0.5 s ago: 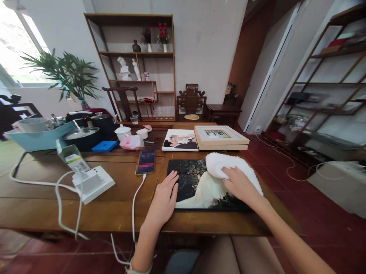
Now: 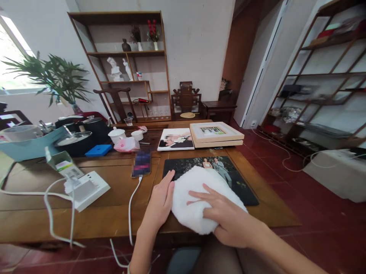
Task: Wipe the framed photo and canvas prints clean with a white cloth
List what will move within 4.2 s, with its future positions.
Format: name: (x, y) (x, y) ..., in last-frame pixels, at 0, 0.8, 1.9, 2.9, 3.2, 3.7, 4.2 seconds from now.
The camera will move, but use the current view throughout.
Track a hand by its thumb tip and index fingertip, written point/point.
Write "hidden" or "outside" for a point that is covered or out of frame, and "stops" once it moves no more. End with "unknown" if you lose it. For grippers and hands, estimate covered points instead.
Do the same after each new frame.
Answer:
white fluffy cloth: (204, 198) (184, 157) (238, 192) (230, 168) (245, 204) (222, 160) (241, 200)
right hand: (221, 226)/(197, 225) (184, 163)/(176, 162) (257, 220)/(234, 213) (235, 183)/(222, 181) (268, 242)/(236, 225) (224, 174)/(214, 172) (257, 234)/(229, 222)

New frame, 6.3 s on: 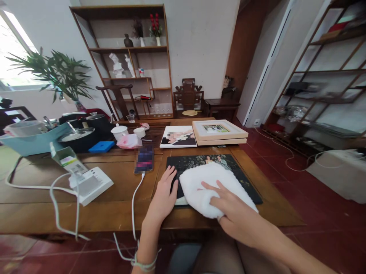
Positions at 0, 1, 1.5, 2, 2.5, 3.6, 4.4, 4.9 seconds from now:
white fluffy cloth: (214, 189) (213, 194) (193, 155) (217, 155) (242, 186) (247, 204) (223, 191) (204, 157)
right hand: (226, 215)/(206, 210) (235, 219)/(211, 218) (196, 162)/(189, 164) (220, 162)/(213, 163) (258, 214)/(236, 204) (268, 239)/(236, 222) (230, 219)/(209, 211) (205, 170)/(196, 170)

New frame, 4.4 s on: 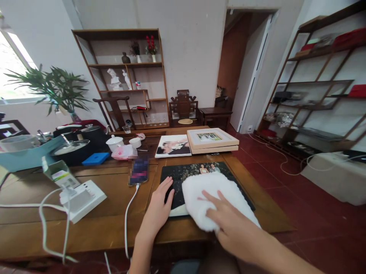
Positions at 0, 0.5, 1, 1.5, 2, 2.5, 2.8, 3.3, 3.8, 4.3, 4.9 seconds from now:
white fluffy cloth: (216, 199) (198, 166) (208, 207) (209, 183) (216, 189) (181, 165) (201, 164) (234, 187) (218, 169) (234, 193) (217, 167)
right hand: (224, 228)/(203, 221) (199, 179)/(190, 179) (220, 241)/(197, 232) (206, 202)/(193, 195) (226, 211)/(209, 208) (181, 174)/(174, 176) (203, 176)/(195, 176) (243, 208)/(227, 205) (226, 184)/(218, 186) (247, 218)/(229, 214) (224, 180)/(221, 184)

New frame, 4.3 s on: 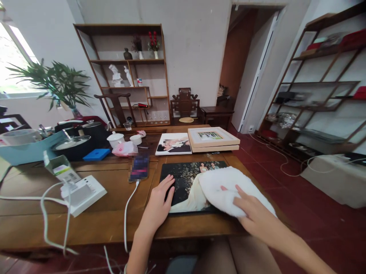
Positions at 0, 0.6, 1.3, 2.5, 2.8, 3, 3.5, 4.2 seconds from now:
white fluffy cloth: (233, 192) (217, 166) (222, 204) (231, 180) (205, 186) (198, 200) (212, 167) (209, 162)
left hand: (174, 188)/(177, 180) (173, 189)/(177, 181) (173, 189)/(177, 180) (172, 188)/(177, 180) (172, 187)/(174, 175) (171, 187)/(172, 174) (174, 189)/(176, 180) (173, 189)/(176, 180)
right hand: (246, 217)/(228, 213) (223, 179)/(221, 182) (238, 235)/(219, 234) (230, 196)/(220, 192) (209, 208)/(195, 204) (214, 227)/(193, 232) (212, 175)/(208, 178) (211, 170)/(206, 172)

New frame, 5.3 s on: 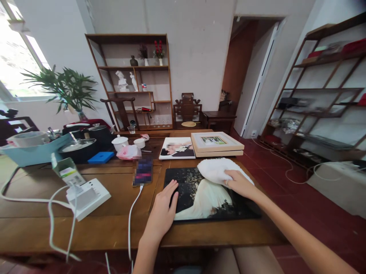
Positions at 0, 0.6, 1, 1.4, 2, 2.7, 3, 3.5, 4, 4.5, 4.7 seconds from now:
white fluffy cloth: (223, 171) (217, 213) (228, 172) (194, 175) (246, 188) (216, 200) (217, 203) (285, 201) (245, 209) (305, 189) (285, 181)
dark wedding photo print with white back: (209, 193) (209, 193) (209, 193) (209, 193) (209, 193) (204, 197) (203, 202) (232, 167) (226, 177) (215, 186) (210, 193)
left hand: (178, 193)/(181, 183) (178, 193)/(181, 183) (178, 194)/(181, 183) (173, 190)/(173, 176) (175, 192)/(175, 180) (145, 185)/(153, 176) (131, 192)/(147, 178) (180, 197)/(182, 184) (198, 199)/(189, 185) (182, 195)/(178, 186) (178, 194)/(174, 187)
right hand: (227, 181)/(222, 184) (235, 251)/(207, 241) (228, 186)/(221, 188) (195, 191)/(183, 189) (250, 206)/(239, 204) (205, 235)/(210, 233) (216, 228)/(215, 243) (242, 189)/(251, 194) (250, 173)/(246, 171) (295, 187)/(311, 186) (276, 203)/(285, 218)

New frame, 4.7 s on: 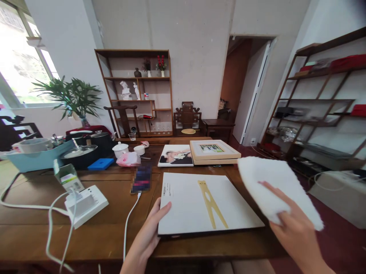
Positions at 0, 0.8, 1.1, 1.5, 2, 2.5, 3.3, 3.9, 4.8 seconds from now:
white fluffy cloth: (277, 190) (249, 197) (243, 179) (230, 181) (230, 188) (235, 202) (247, 223) (222, 178) (221, 178)
left hand: (174, 203)/(171, 195) (179, 210)/(176, 195) (180, 209)/(179, 195) (175, 204)/(176, 192) stops
right hand: (270, 212)/(278, 227) (252, 215)/(244, 216) (249, 198)/(239, 199) (227, 193)/(217, 189) (232, 205)/(221, 203) (247, 225)/(231, 220) (258, 252)/(242, 249) (220, 190)/(209, 187) (218, 188)/(209, 187)

